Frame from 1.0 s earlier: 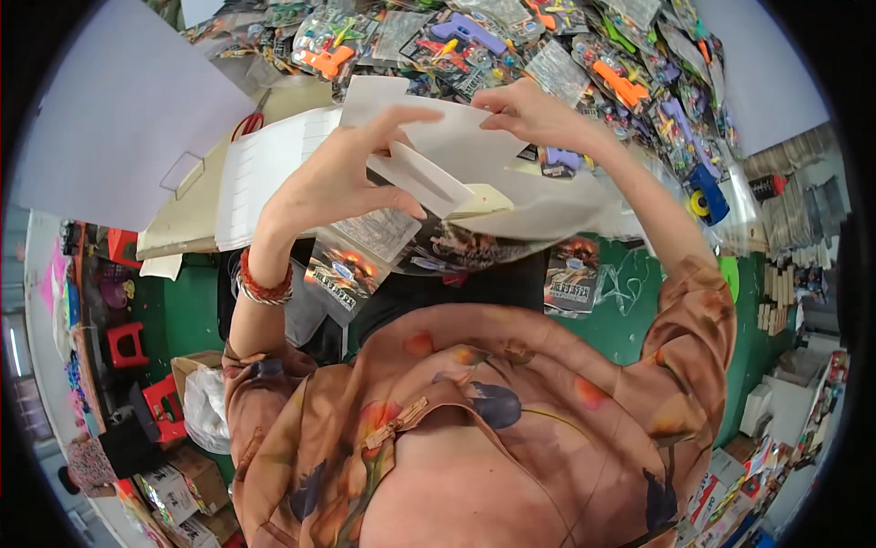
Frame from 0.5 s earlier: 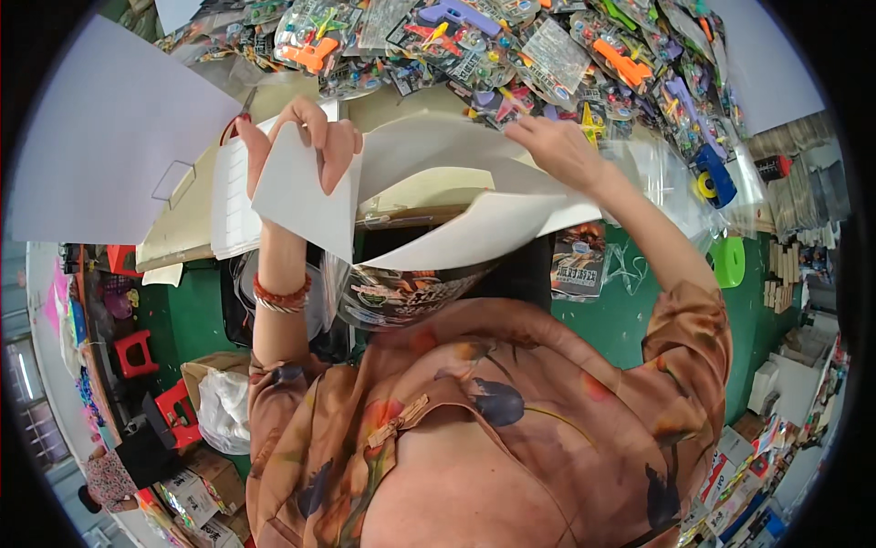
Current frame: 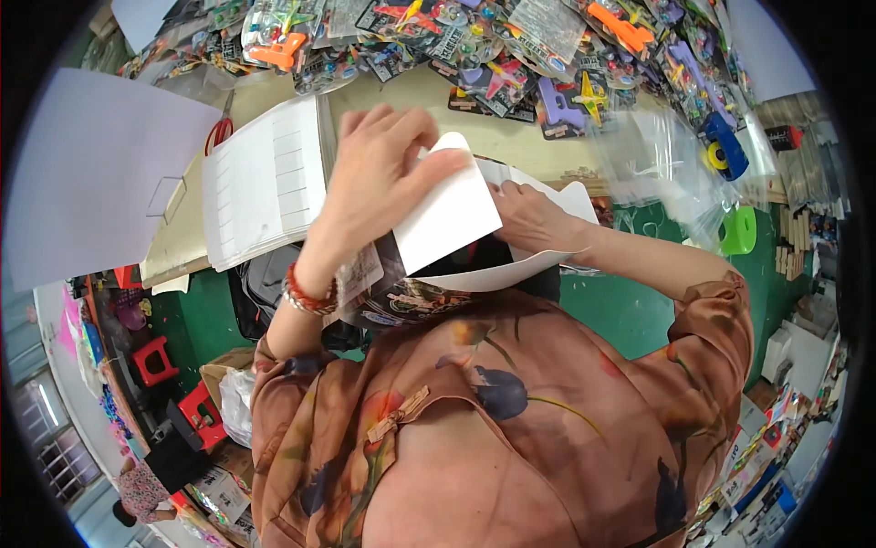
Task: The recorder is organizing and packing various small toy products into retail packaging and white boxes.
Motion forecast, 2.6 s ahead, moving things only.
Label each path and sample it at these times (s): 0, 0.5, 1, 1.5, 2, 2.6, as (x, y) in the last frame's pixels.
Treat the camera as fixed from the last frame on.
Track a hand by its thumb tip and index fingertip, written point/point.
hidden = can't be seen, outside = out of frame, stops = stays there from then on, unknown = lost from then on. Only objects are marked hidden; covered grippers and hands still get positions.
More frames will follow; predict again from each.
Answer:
white cardboard box with printed sides: (458, 236) (471, 227) (448, 226) (423, 229) (420, 242) (422, 259)
left hand: (455, 154)/(419, 154) (448, 201)/(422, 166) (429, 213)/(431, 158) (410, 170)/(394, 159) (407, 181)/(389, 185) (387, 216)/(377, 223)
right hand: (493, 213)/(489, 199) (597, 214)/(596, 194) (519, 214)/(515, 196) (459, 290)/(435, 234) (473, 291)/(428, 254) (459, 296)/(424, 286)

